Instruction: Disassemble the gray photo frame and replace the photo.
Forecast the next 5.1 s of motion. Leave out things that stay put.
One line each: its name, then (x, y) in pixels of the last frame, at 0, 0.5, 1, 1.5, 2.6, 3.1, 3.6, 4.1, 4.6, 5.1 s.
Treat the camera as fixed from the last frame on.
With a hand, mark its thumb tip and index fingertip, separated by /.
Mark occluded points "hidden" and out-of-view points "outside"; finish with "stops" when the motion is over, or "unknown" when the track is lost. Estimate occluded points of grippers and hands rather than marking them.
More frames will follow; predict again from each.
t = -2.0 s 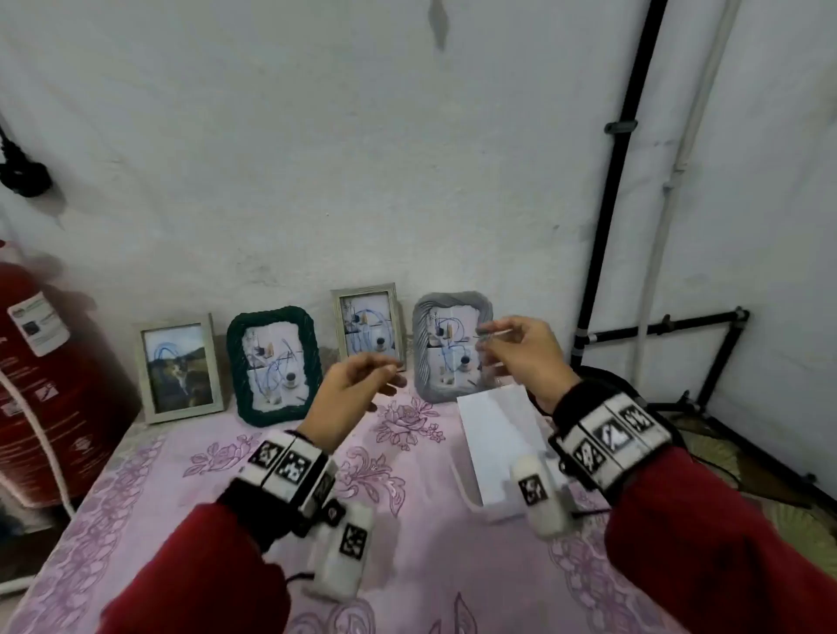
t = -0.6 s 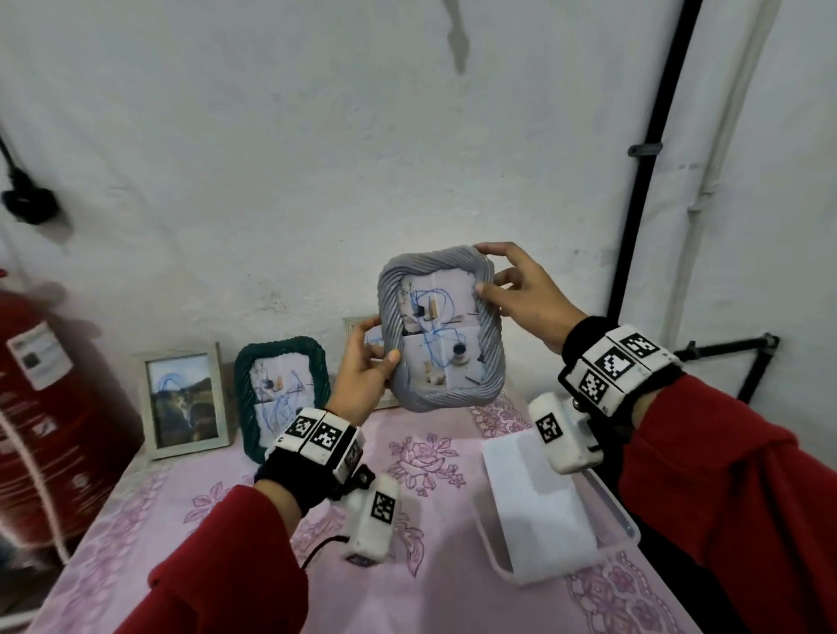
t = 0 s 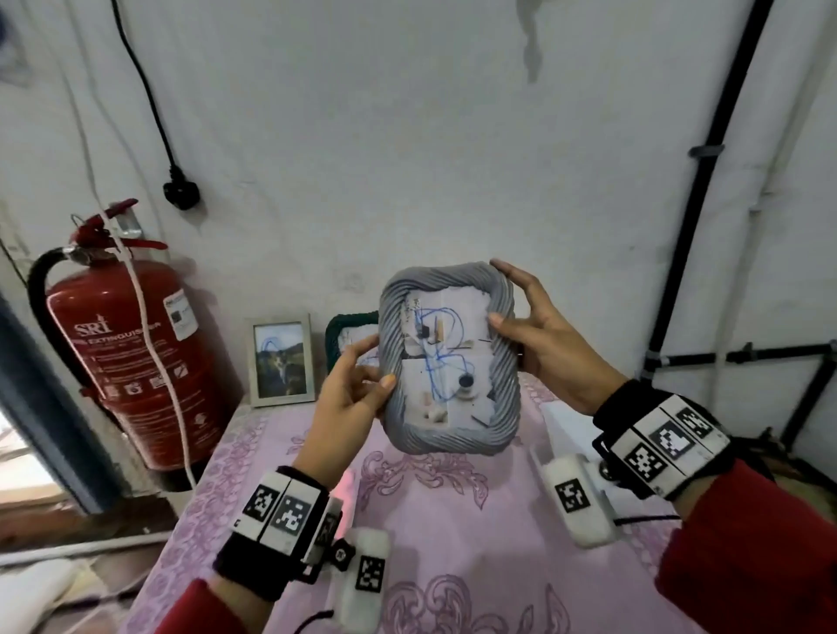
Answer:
gray rope-textured photo frame: (447, 358) (429, 435) (422, 441) (421, 459) (451, 520) (438, 527) (436, 534) (438, 536) stops
brown backing board with stand: hidden hidden hidden (431, 464) (448, 521) (435, 526) (431, 533) stops
rounded printed photo with white back: (447, 358) (428, 431) (410, 415) hidden hidden hidden hidden hidden hidden hidden
left hand: (387, 377)/(386, 337) (426, 452)/(405, 400) (463, 466)/(439, 405) (395, 460)/(391, 414) (427, 544)/(397, 490) (411, 549)/(396, 506) (407, 542)/(383, 492) (388, 474)/(379, 475) stops
right hand: (485, 316)/(489, 260) (463, 396)/(469, 360) (461, 399)/(446, 376) (433, 440)/(446, 395) (460, 510)/(483, 450) (449, 515)/(469, 462) (453, 510)/(467, 468) (443, 469)/(453, 467) (447, 472)/(454, 465) (454, 476)/(456, 468)

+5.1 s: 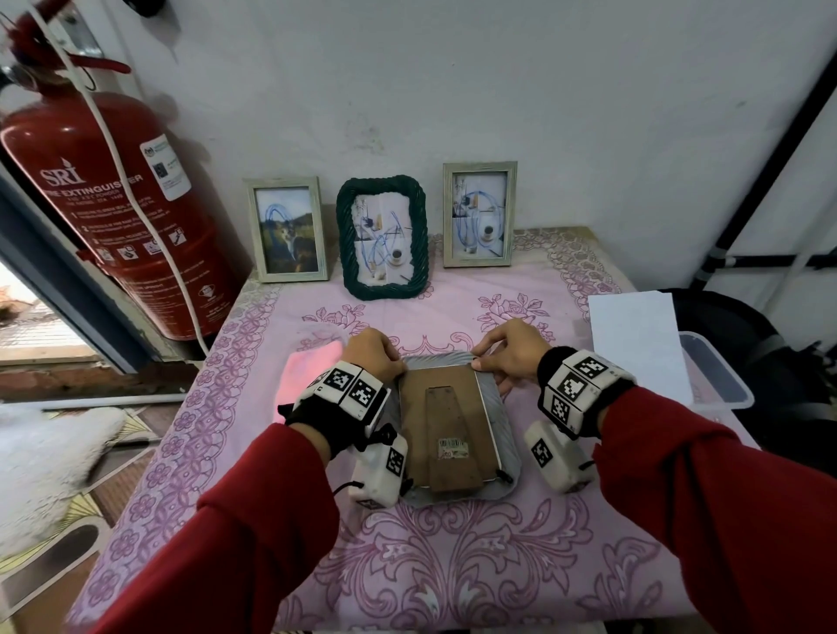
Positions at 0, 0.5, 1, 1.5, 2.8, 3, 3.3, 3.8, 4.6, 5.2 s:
brown backing board with stand: (447, 426) (446, 426) (447, 428) (448, 429) (449, 431) (442, 427) (427, 429) (380, 425) (339, 441) (342, 453)
left hand: (399, 364)/(396, 366) (394, 367)/(397, 370) (418, 444)/(394, 400) (415, 473)/(386, 411) (456, 453)/(427, 447) (444, 452)/(416, 444) (418, 434)/(385, 404) (361, 429)/(334, 399) (310, 453)/(298, 420) (322, 453)/(306, 431)
right hand: (477, 368)/(479, 360) (484, 363)/(480, 358) (486, 450)/(503, 397) (494, 478)/(495, 420) (500, 453)/(487, 409) stops

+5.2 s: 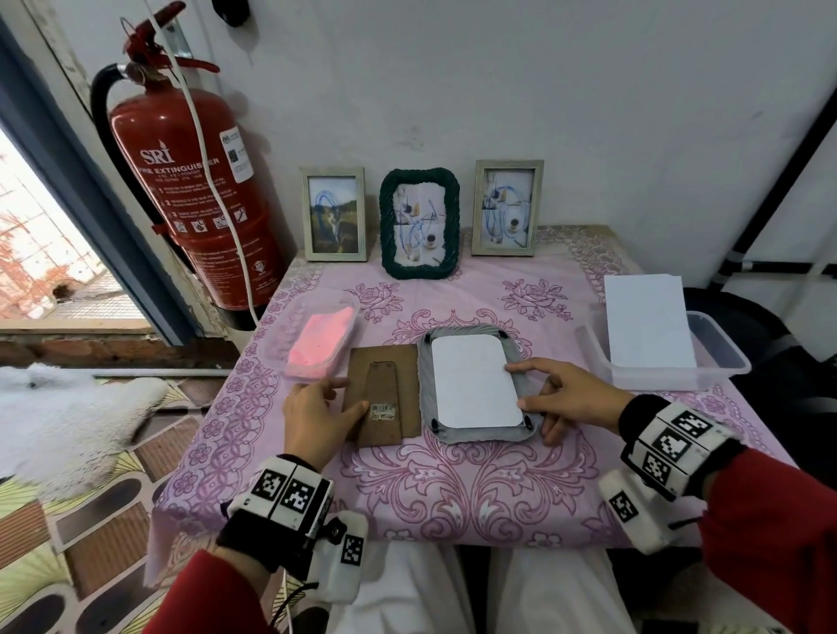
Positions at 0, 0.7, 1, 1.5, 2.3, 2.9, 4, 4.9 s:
rounded printed photo with white back: (475, 380) (475, 380) (475, 380) (476, 381) (471, 376) (470, 381) (468, 379) (432, 352)
clear tub with pink cloth: (318, 340) (304, 340) (302, 340) (297, 345) stops
left hand: (364, 395)/(350, 377) (326, 360)/(324, 351) (322, 362)/(323, 357) (437, 377)/(426, 384) (437, 384)/(427, 378) (435, 385)/(425, 382) (428, 380)/(425, 377) (398, 355)/(394, 348)

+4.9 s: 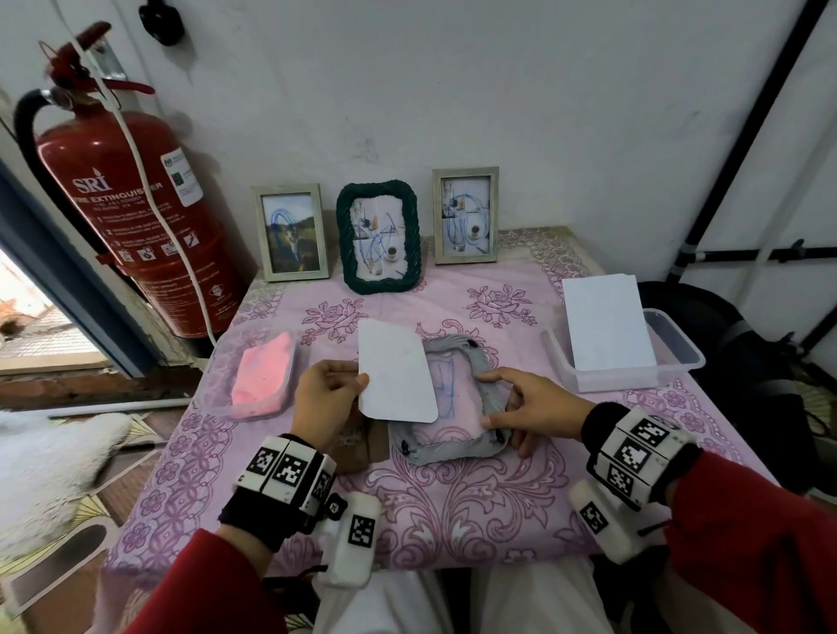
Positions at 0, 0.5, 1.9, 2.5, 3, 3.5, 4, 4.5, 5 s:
gray rope-textured photo frame: (447, 399) (447, 369) stops
rounded printed photo with white back: (395, 371) (459, 360) (545, 381) (551, 390) stops
rounded white photo sheet: hidden hidden hidden hidden (581, 305) (544, 243) (499, 258) (482, 326) (514, 317)
left hand: (361, 377)/(357, 370) (422, 371)/(417, 363) (519, 364)/(513, 360) (556, 304)/(554, 301) (558, 288)/(551, 291) (519, 217)/(513, 216) (458, 224)/(458, 220) (400, 367)/(404, 352) (418, 395)/(407, 375)
right hand: (483, 421)/(476, 376) (535, 348)/(530, 328) (558, 349)/(563, 333) (636, 300)/(636, 283) (636, 303)/(643, 293) (635, 295)/(639, 279) (535, 243)/(532, 232) (515, 306)/(512, 303) (544, 297)/(542, 291)

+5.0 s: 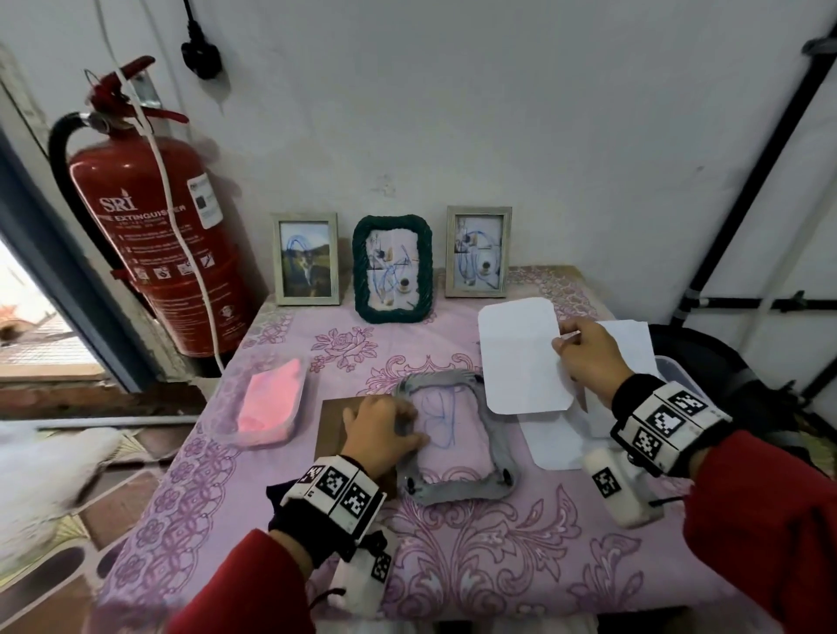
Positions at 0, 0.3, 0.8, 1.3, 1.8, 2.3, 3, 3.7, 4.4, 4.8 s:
rounded white photo sheet: (526, 356) (528, 361) (527, 368) (533, 367) (537, 369) (531, 387) (531, 391) stops
left hand: (428, 430)/(417, 408) (446, 454)/(420, 428) (457, 481)/(445, 416) (457, 440)/(462, 426) (456, 451)/(453, 421) (419, 423)/(411, 398) (404, 414)/(396, 391) (420, 412)/(412, 392) (427, 417)/(416, 398) (427, 419)/(421, 409)
right hand: (557, 338)/(554, 331) (561, 344)/(555, 339) (559, 350)/(553, 343) (564, 352)/(559, 346) (570, 349)/(566, 343) (556, 358)/(548, 351) (556, 362)/(545, 356) stops

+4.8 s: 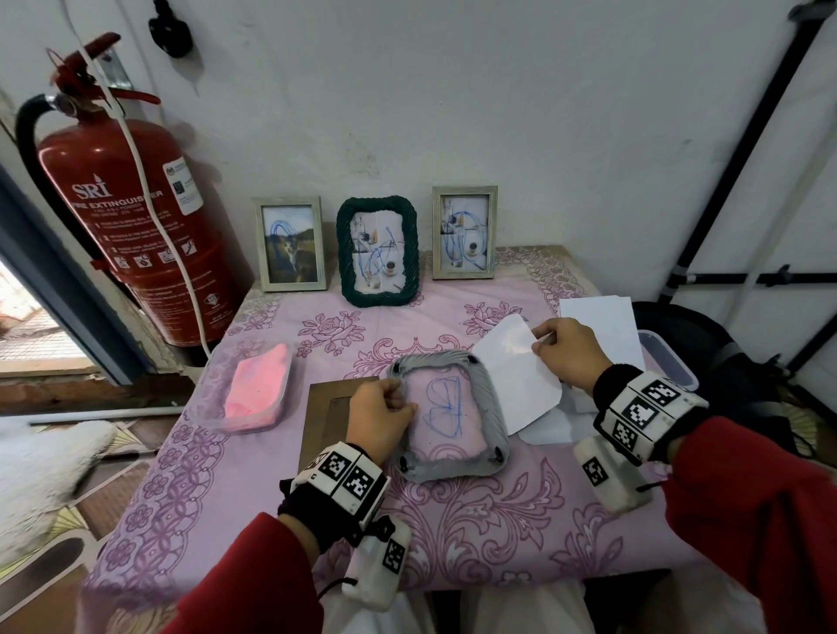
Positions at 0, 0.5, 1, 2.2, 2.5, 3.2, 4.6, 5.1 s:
brown backing board with stand: (337, 424) (337, 424) (337, 424) (340, 433) (343, 433) (349, 415) (433, 409) (434, 415)
rounded white photo sheet: (515, 373) (498, 339) (443, 403) (438, 413) (438, 413) (438, 413) (438, 413) hidden
left hand: (413, 400)/(407, 390) (394, 412)/(387, 382) (375, 413)/(382, 390) (344, 405)/(335, 390) (341, 431)/(308, 427) (324, 391)/(318, 379) (408, 402)/(391, 385) (404, 411)/(386, 390)
right hand: (538, 341)/(530, 336) (524, 312)/(516, 303) (470, 375)/(466, 360) (491, 392)/(480, 381) (496, 409)/(480, 393) (491, 412)/(477, 399) stops

